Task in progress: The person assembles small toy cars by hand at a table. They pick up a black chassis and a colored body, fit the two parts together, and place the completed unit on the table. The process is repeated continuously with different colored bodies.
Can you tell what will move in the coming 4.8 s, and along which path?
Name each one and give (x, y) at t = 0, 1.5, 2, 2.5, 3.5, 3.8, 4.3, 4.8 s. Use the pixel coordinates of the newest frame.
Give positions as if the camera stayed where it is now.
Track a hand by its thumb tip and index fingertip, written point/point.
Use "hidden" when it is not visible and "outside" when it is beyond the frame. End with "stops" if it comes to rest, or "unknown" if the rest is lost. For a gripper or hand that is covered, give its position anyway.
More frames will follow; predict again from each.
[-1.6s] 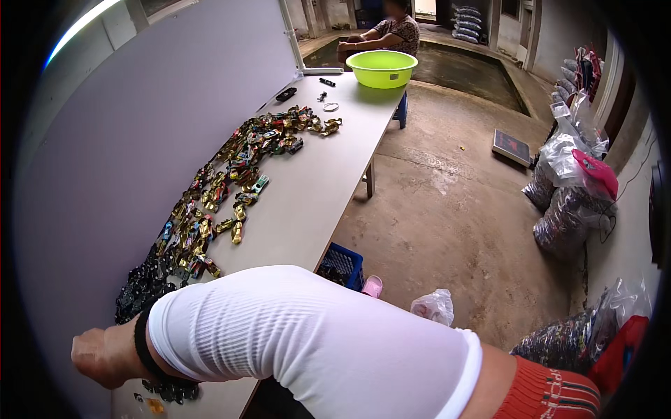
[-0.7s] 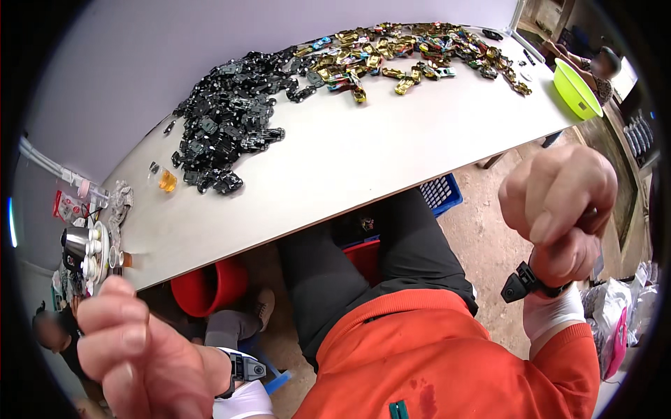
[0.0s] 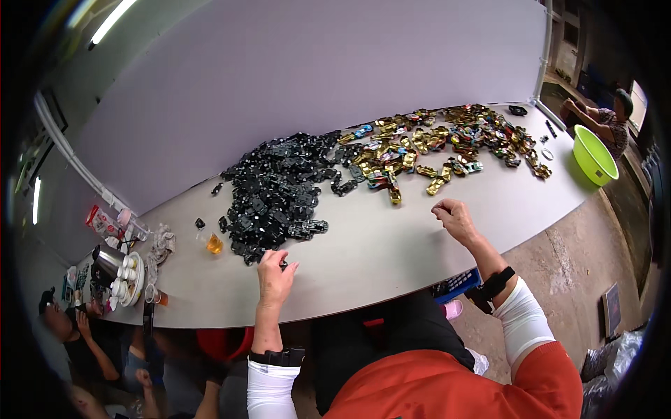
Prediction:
red and yellow toy car body with gold inside: (394, 195) (394, 195) (400, 230) (394, 234) (393, 233) stops
black toy car chassis: hidden (346, 228) (349, 226) (360, 243) (363, 260) (368, 278) (359, 277) (358, 277)
left hand: (295, 265)/(287, 255) (346, 252)/(339, 240) (346, 236)/(340, 225) (357, 253)/(354, 239) (359, 266)/(362, 257) (355, 271)/(370, 275) (353, 282)/(365, 275) (354, 280)/(364, 274)
right hand: (435, 209)/(434, 211) (421, 203)/(417, 198) (399, 239)/(407, 224) (397, 242)/(397, 220) (376, 268)/(365, 253) (385, 275)/(364, 269) (416, 249)/(409, 234) (400, 241)/(400, 232)

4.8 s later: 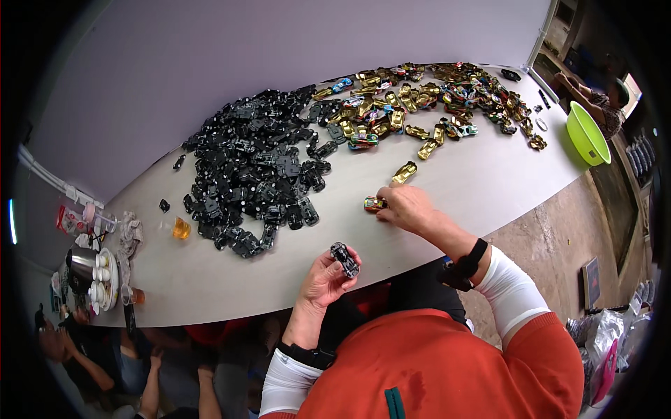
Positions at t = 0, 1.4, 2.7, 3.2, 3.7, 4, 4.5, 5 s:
red and yellow toy car body with gold inside: (374, 204) (363, 244) (345, 250) (350, 241) (347, 236) (347, 243) (364, 255) (345, 237)
black toy car chassis: (345, 260) (344, 252) (336, 253) (341, 244) (339, 240) (348, 249) (360, 260) (342, 236)
left hand: (340, 262)/(350, 253) (346, 258)/(339, 231) (336, 246)/(333, 244) (344, 236)/(332, 238) (341, 235)/(330, 234) (354, 245)/(348, 239) (368, 257)/(365, 252) (344, 233)/(339, 231)
right hand: (387, 211)/(386, 200) (365, 250)/(362, 239) (360, 244)/(349, 235) (359, 248)/(354, 245) (376, 242)/(370, 231) (365, 228)/(364, 226) (360, 252)/(366, 243) (374, 244)/(366, 239)

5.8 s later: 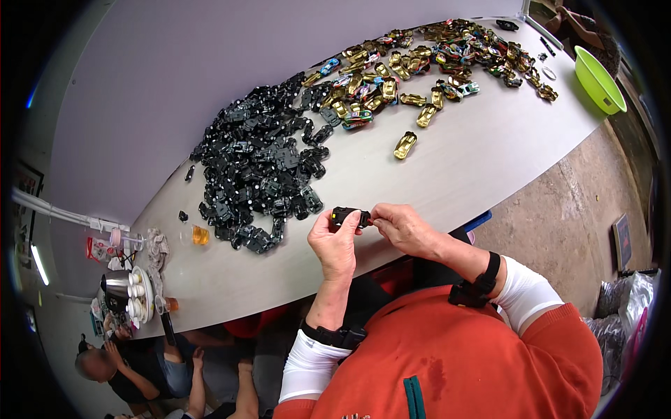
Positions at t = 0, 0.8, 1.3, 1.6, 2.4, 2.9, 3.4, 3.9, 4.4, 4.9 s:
red and yellow toy car body with gold inside: (349, 218) (364, 226) (367, 232) (391, 295) hidden hidden hidden hidden hidden hidden
yellow toy car body with gold inside: (405, 145) (405, 145) (405, 145) (405, 145) (392, 182) (396, 194) (396, 194) (399, 186) (363, 212) (362, 222)
black toy car chassis: (350, 218) (361, 232) (364, 237) (386, 296) hidden hidden hidden hidden hidden hidden
black toy car chassis: (311, 199) (311, 199) (311, 199) (311, 199) (309, 199) (345, 199) (365, 234) (355, 233) (351, 231) (357, 227)
left hand: (356, 211)/(348, 212) (366, 235)/(366, 224) (371, 239)/(372, 228) (391, 300)/(393, 300) (328, 205)/(315, 211) (350, 212)/(342, 206) (361, 237)/(372, 223) (354, 238)/(361, 225) (354, 236)/(352, 215) (363, 235)/(355, 214)
right hand: (377, 220)/(374, 223) (378, 228)/(373, 228) (378, 228)/(376, 229) (438, 171)/(433, 169) (394, 163)/(398, 164) (387, 172)/(387, 175) (366, 205)/(366, 210) (400, 195)/(414, 181) (383, 213)/(376, 206) (384, 226)/(382, 214)

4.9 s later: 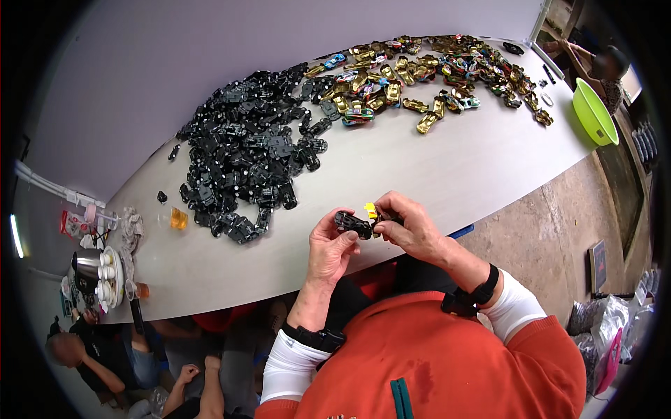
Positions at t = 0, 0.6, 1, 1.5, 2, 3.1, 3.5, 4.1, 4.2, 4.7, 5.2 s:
yellow toy car body with gold inside: (373, 217) (358, 230) (364, 229) (374, 234) (370, 229) (366, 219) (374, 213) (368, 216) (363, 219) (371, 233) (378, 232)
black toy car chassis: (353, 224) (353, 231) (355, 230) (365, 233) (366, 232) (354, 221) (359, 219) (356, 221) (352, 219) (361, 241) (361, 240)
left hand: (356, 233)/(349, 211) (366, 242)/(361, 219) (368, 243)/(360, 219) (374, 242)/(371, 219) (379, 238)/(375, 215) (346, 218)/(344, 216) (355, 216)/(347, 218) (353, 218)/(345, 219) (347, 214)/(341, 214) (362, 243)/(364, 234) (361, 243)/(364, 235)
right hand: (378, 226)/(377, 214) (375, 235)/(361, 216) (379, 238)/(366, 217) (380, 242)/(366, 222) (383, 242)/(371, 221) (374, 231)/(368, 226) (373, 224)/(369, 218) (372, 225)/(370, 225) (373, 228)/(369, 227) (365, 235)/(365, 236) (377, 233)/(371, 236)

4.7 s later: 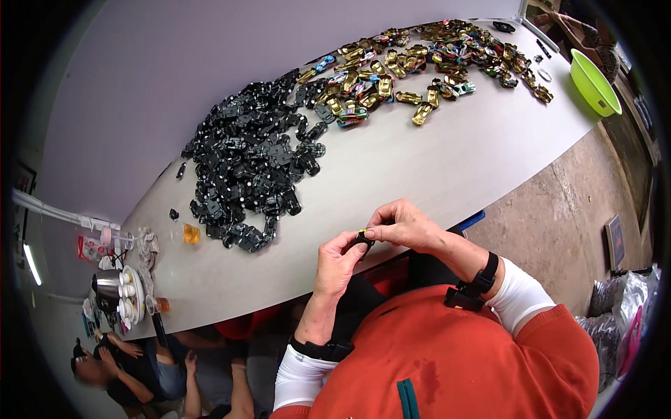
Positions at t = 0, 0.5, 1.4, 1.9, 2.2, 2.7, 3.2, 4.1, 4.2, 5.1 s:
yellow toy car body with gold inside: (363, 234) (365, 233) (384, 248) hidden hidden hidden hidden hidden hidden hidden
red and orange toy car body with gold inside: (421, 113) (421, 113) (421, 113) (421, 113) (414, 119) (403, 159) (418, 158) (417, 159) (416, 158) (407, 154)
black toy car chassis: (361, 241) (359, 241) (378, 252) hidden hidden hidden hidden hidden hidden hidden
black toy car chassis: (291, 203) (291, 203) (291, 203) (291, 203) (291, 203) (302, 199) (349, 205) (366, 228) (367, 229) (349, 229)
left hand: (367, 243)/(368, 233) (365, 242)/(368, 234) (380, 258)/(385, 249) (387, 279)/(383, 259) (314, 238)/(305, 228) (308, 207)/(297, 200) (356, 217)/(342, 210) (358, 230)/(371, 216) (357, 231)/(370, 215) (348, 236)/(351, 216)
right hand: (368, 234)/(369, 235) (380, 231)/(375, 234) (403, 204)/(399, 212) (421, 130)/(428, 122) (414, 131)/(418, 122) (416, 163)/(414, 165) (381, 192)/(382, 191) (424, 163)/(418, 145) (421, 164)/(416, 145) (404, 163)/(418, 158)

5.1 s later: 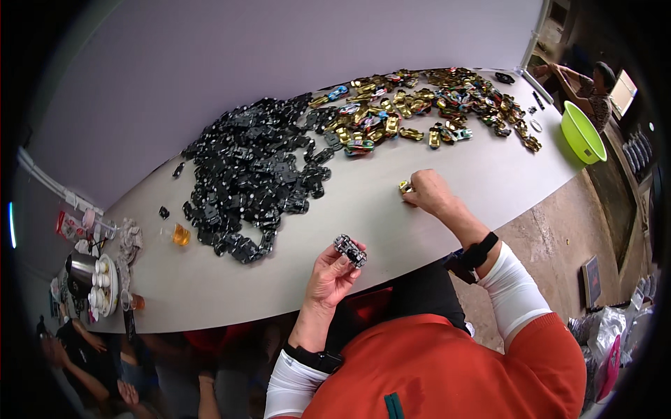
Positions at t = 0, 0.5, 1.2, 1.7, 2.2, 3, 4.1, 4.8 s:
red and orange toy car body with gold inside: (406, 189) (365, 238) (354, 252) (362, 255) (359, 248) (354, 249) (341, 248) (347, 245)
left hand: (346, 258)/(350, 240) (343, 255)/(335, 226) (357, 265)/(354, 239) (361, 265)/(360, 240) (360, 256)/(361, 234) (351, 245)/(345, 251) (333, 244)/(340, 241) (340, 241)/(344, 239)
right hand: (401, 197)/(414, 194) (367, 248)/(366, 233) (366, 262)/(356, 241) (370, 265)/(361, 247) (370, 257)/(363, 246) (368, 252)/(367, 246) (372, 251)/(363, 245) (369, 254)/(360, 251)

